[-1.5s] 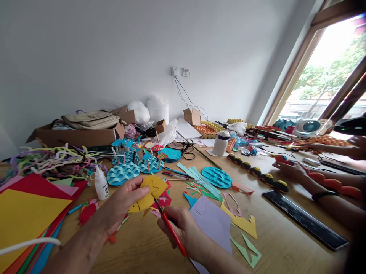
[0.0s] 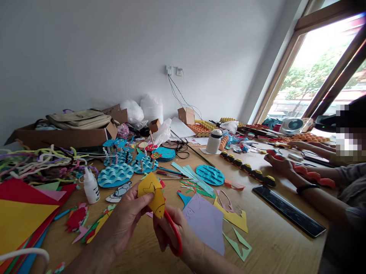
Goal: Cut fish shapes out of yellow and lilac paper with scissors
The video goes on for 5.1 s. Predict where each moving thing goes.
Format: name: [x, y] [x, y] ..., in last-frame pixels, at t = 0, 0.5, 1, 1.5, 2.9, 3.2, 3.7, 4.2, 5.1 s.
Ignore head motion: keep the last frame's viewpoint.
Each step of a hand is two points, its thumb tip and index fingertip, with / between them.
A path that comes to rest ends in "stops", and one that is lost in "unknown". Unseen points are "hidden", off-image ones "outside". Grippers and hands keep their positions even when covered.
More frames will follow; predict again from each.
red-handled scissors: [170, 225] [171, 227] [171, 226] [169, 226] [169, 228] [169, 227] [168, 228] [168, 226] [166, 217]
yellow paper fish: [153, 194] [153, 194] [154, 194] [154, 195] [153, 199] [153, 200] [153, 203] [154, 208] hidden
left hand: [156, 190]/[157, 185] [157, 192]/[157, 188] [156, 192]/[158, 188] [154, 187]/[156, 188] [155, 189]/[157, 188] [154, 189]/[159, 185] [157, 192]/[161, 186] [158, 196]/[165, 189] unknown

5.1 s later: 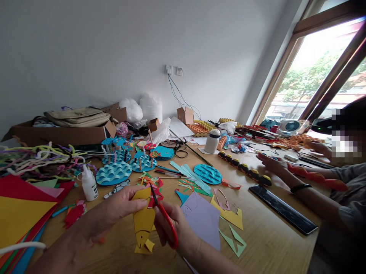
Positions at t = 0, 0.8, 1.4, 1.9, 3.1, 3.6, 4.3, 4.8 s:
red-handled scissors: [164, 213] [183, 188] [184, 187] [176, 192] [158, 219] [158, 217] stops
yellow paper fish: hidden [154, 198] [156, 187] [146, 192] [136, 187] [136, 186] stops
right hand: [153, 204]/[156, 222] [170, 189]/[174, 189] [170, 188]/[174, 190] [163, 194]/[167, 194] [151, 212]/[156, 227] [150, 211]/[156, 227] stops

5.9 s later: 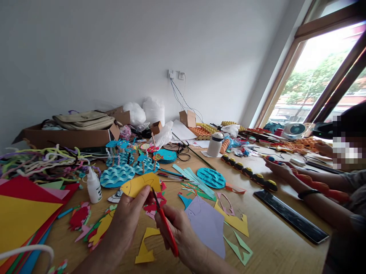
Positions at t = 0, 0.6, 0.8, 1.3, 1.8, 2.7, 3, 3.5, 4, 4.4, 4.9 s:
yellow paper fish: [141, 185] [141, 184] [142, 184] [142, 184] [142, 184] [143, 184] [143, 184] [143, 183] [143, 184] [145, 187] [144, 197]
left hand: [152, 185]/[151, 187] [153, 185]/[153, 190] [152, 186]/[152, 189] [153, 185]/[154, 191] [150, 186]/[154, 194] [150, 187]/[154, 195] [152, 186]/[154, 194] [154, 186]/[155, 189] [153, 186]/[154, 187] [143, 180]/[143, 178] [154, 188]/[152, 189]

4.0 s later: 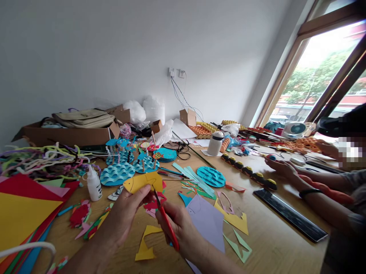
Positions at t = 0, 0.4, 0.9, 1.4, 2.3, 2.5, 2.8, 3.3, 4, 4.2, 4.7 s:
yellow paper fish: [144, 182] [145, 185] [144, 195] [146, 198] [149, 200] stops
left hand: [154, 184]/[154, 185] [143, 178]/[143, 176] [154, 187]/[153, 187] [155, 186]/[154, 187] [156, 187]/[158, 188] [158, 187]/[159, 189] [158, 187]/[161, 187] stops

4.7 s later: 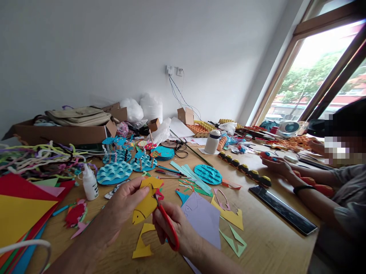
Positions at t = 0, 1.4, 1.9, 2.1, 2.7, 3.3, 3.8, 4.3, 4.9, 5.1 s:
red-handled scissors: [165, 217] [165, 218] [164, 218] [164, 218] [162, 214] [154, 211] [139, 226] [138, 226] [155, 181] [144, 216]
yellow paper fish: [146, 200] [148, 202] [146, 204] [146, 205] [144, 207] [131, 188] [132, 191] [128, 189] [123, 188] [123, 188]
left hand: [156, 187]/[159, 184] [155, 187]/[160, 188] [155, 190]/[160, 192] [155, 191]/[158, 193] [156, 196]/[158, 193] [142, 177]/[138, 178] [142, 177]/[138, 180] [136, 175]/[133, 178] [133, 173]/[132, 175] [133, 171]/[133, 171]
right hand: [152, 207]/[156, 224] [154, 208]/[157, 223] [153, 209]/[158, 224] [152, 209]/[158, 225] [153, 206]/[157, 223] [153, 226]/[156, 217] [145, 231]/[141, 223] [144, 231]/[142, 225] [158, 191]/[154, 186] [152, 221]/[147, 214]

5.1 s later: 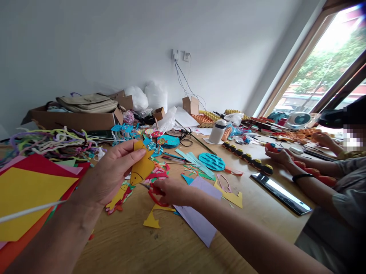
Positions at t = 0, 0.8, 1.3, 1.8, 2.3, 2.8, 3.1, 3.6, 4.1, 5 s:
red-handled scissors: [154, 193] [161, 163] [167, 160] [185, 153] [179, 160] [174, 184] [169, 189] [171, 189] stops
yellow paper fish: [141, 164] [145, 167] [151, 177] [162, 155] [155, 160] [144, 156] [147, 159] [150, 162] [150, 162] [152, 159]
curved yellow paper offcut: [153, 216] [153, 190] [161, 186] stops
left hand: [149, 150]/[149, 151] [154, 155]/[151, 158] [164, 175]/[162, 170] [154, 152]/[156, 160] [165, 161]/[164, 162] [158, 158]/[158, 162] [161, 159]/[161, 162] [163, 162]/[164, 165] [164, 162]/[166, 167] [164, 161]/[163, 165]
right hand: [161, 198]/[157, 192] [165, 170]/[164, 168] [158, 173]/[162, 165] [172, 154]/[177, 153] [165, 162]/[171, 159] [165, 175]/[167, 188] [162, 180]/[167, 195] [163, 181]/[165, 193] [163, 180]/[168, 193] [163, 183]/[168, 196]

